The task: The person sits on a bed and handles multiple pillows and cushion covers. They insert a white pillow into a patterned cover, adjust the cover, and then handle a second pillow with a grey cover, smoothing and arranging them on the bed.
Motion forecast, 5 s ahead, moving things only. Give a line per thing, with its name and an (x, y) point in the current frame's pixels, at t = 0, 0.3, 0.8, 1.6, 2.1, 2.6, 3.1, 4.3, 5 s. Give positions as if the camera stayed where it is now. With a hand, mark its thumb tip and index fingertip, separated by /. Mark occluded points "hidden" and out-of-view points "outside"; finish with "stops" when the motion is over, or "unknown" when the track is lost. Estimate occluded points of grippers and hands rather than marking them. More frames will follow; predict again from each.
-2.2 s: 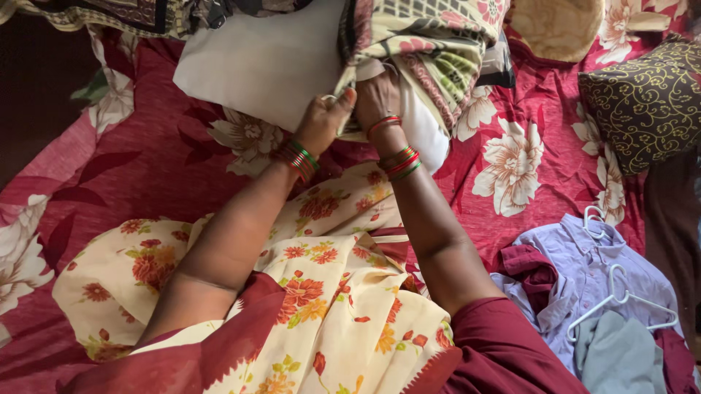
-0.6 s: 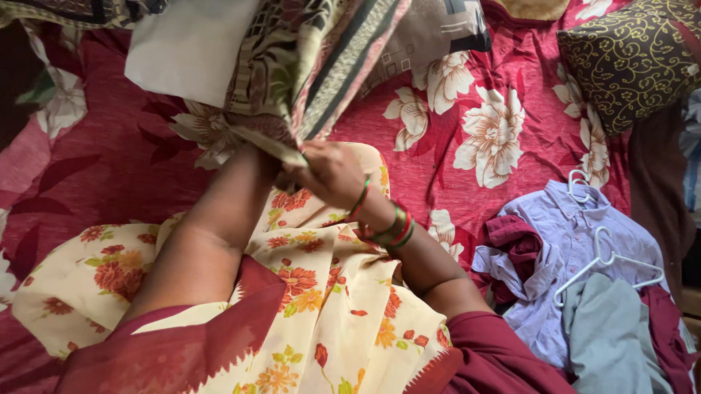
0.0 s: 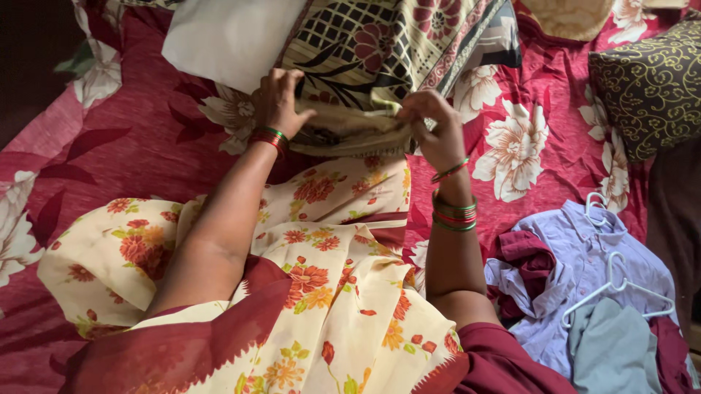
cream floral patterned pillow cover: (378, 60) (373, 64) (369, 45) (365, 48) (307, 8) (160, 34) (134, 89) (119, 102) (122, 106)
left hand: (309, 109)/(299, 78) (304, 120)/(304, 106) (282, 97)/(269, 90) (303, 123)/(279, 72) (244, 38)/(246, 12) outside (220, 73)/(222, 64) (233, 73)/(233, 54) (233, 73)/(223, 70)
right hand: (416, 121)/(405, 106) (348, 123)/(344, 104) (331, 149)/(322, 123) (415, 85)/(413, 90) (320, 79)/(341, 19) (378, 46)/outside (282, 43)/(274, 4) (271, 71)/(272, 55) (266, 85)/(261, 35)

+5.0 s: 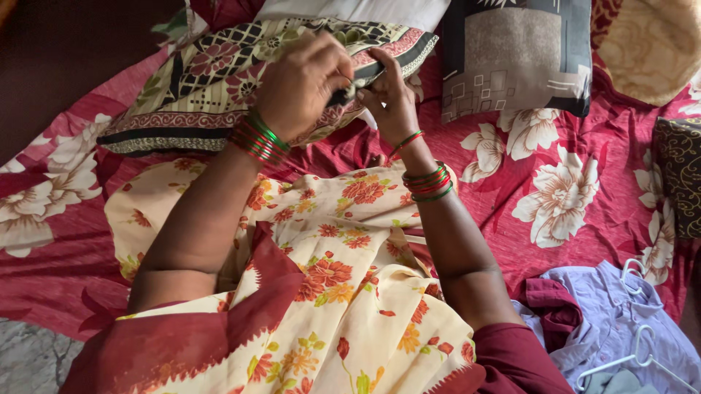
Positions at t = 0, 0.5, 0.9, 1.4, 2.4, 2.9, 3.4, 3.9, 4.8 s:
cream floral patterned pillow cover: (250, 85) (256, 79) (258, 76) (297, 63) (294, 39) (280, 39) stops
left hand: (351, 79)/(346, 75) (332, 142)/(332, 71) (363, 177)/(362, 165) (283, 89)/(277, 81) (284, 64)/(272, 44) (345, 70)/(342, 27) (333, 39)/outside (168, 25)/outside outside
right hand: (362, 94)/(376, 49) (363, 106)/(376, 54) (377, 53)/(371, 43) (397, 102)/(400, 78) (441, 49)/(447, 42) (480, 83)/(489, 71) (347, 42)/outside (415, 29)/outside (418, 50)/(442, 12)

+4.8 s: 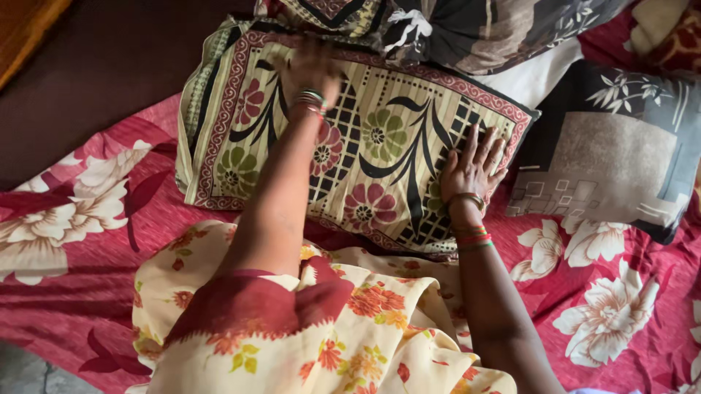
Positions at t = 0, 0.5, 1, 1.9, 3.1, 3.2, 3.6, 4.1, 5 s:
cream floral patterned pillow cover: (350, 142) (350, 142) (350, 142) (351, 159) (395, 99) (380, 98) (376, 113) (434, 55) outside
left hand: (342, 63)/(327, 28) (353, 113)/(350, 82) (360, 122)/(347, 91) (376, 221)/(378, 182) (282, 71)/(286, 60) (281, 74)/(281, 64) (308, 154)/(292, 134) (273, 112)/(276, 72) outside
right hand: (453, 153)/(478, 125) (382, 121)/(396, 86) (413, 147)/(437, 113) (455, 186)/(453, 181) (416, 151)/(422, 135) (419, 157)/(420, 141) (398, 160)/(396, 153) (458, 134)/(459, 123) outside

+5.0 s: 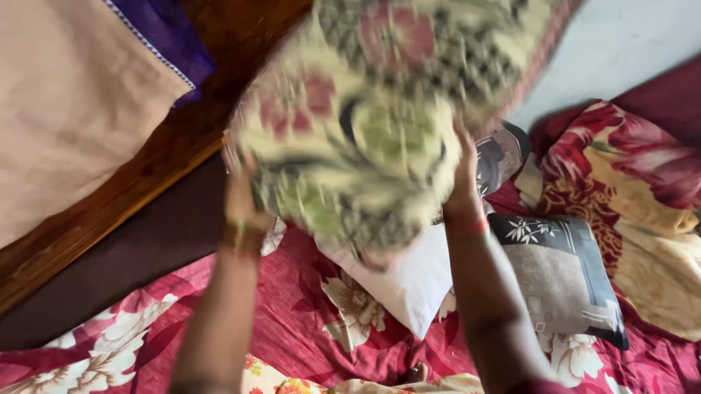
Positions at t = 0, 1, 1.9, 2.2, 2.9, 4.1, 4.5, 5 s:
cream floral patterned pillow cover: (383, 104) (342, 127) (342, 127) (342, 127) hidden hidden hidden hidden
grey and black cushion cover: (559, 279) (559, 279) (559, 279) (634, 253) outside (395, 250) (391, 231) (390, 269)
red inner cushion: hidden hidden hidden hidden hidden (404, 219) (408, 225) (411, 252)
left hand: (251, 161)/(244, 156) (399, 182)/(390, 165) (445, 279)/(446, 264) (447, 288)/(442, 260) (423, 284)/(402, 228) (395, 256)/(397, 228) (401, 210)/(400, 199) (410, 249)/(403, 244)
right hand: (460, 112)/(444, 100) (384, 204)/(384, 178) (461, 256)/(452, 264) (491, 266)/(484, 268) (502, 246)/(494, 252) (413, 256)/(419, 238) (408, 251)/(418, 231) (416, 252)/(420, 242)

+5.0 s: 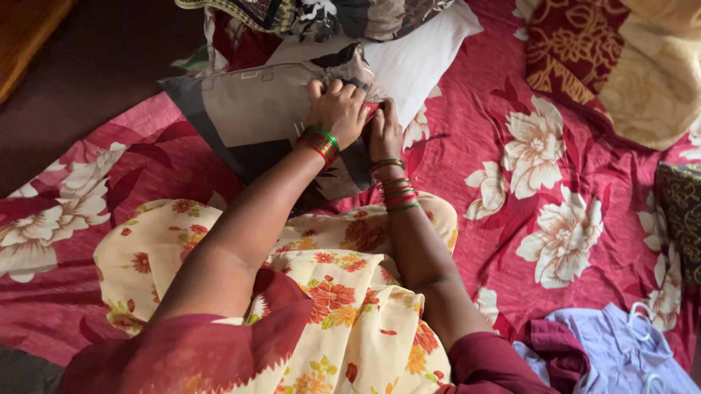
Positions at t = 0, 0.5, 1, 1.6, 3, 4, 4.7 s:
grey and black cushion cover: (274, 123) (268, 143) (266, 167) (242, 172) (212, 180) (162, 184) (219, 184)
red inner cushion: (370, 112) (366, 146) (346, 165) (344, 167) (264, 119) (250, 115) (228, 124)
left hand: (366, 107)/(358, 101) (362, 118)/(367, 100) (343, 103)/(344, 96) (328, 96)/(328, 99) (226, 60)/(217, 69) (296, 137)/(272, 100) (332, 142)/(305, 106)
right hand: (378, 112)/(383, 100) (374, 118)/(369, 118) (345, 140)/(351, 115) (331, 127)/(340, 121) (280, 163)/(294, 115) (335, 140)/(325, 111) (362, 117)/(351, 105)

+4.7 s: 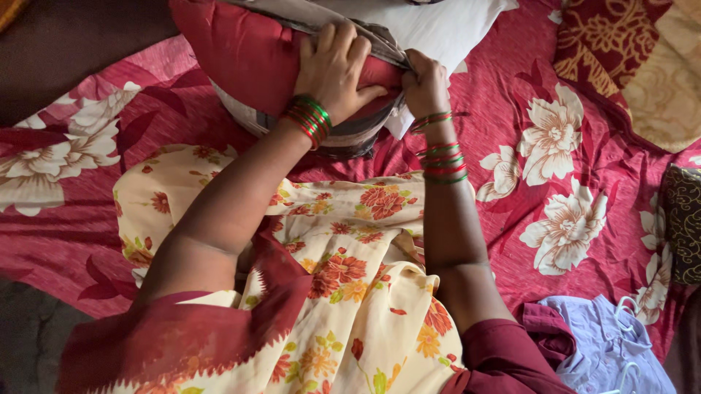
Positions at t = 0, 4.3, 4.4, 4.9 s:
grey and black cushion cover: (301, 109) (312, 102) (314, 104) (287, 90)
red inner cushion: (274, 60) (359, 34) (360, 36) (349, 40)
left hand: (382, 94)/(362, 49) (297, 9)/outside (295, 11)/outside (374, 116)/(375, 108)
right hand: (411, 72)/(402, 58) (387, 114)/(401, 116) (390, 117)/(400, 118) (391, 110)/(393, 104)

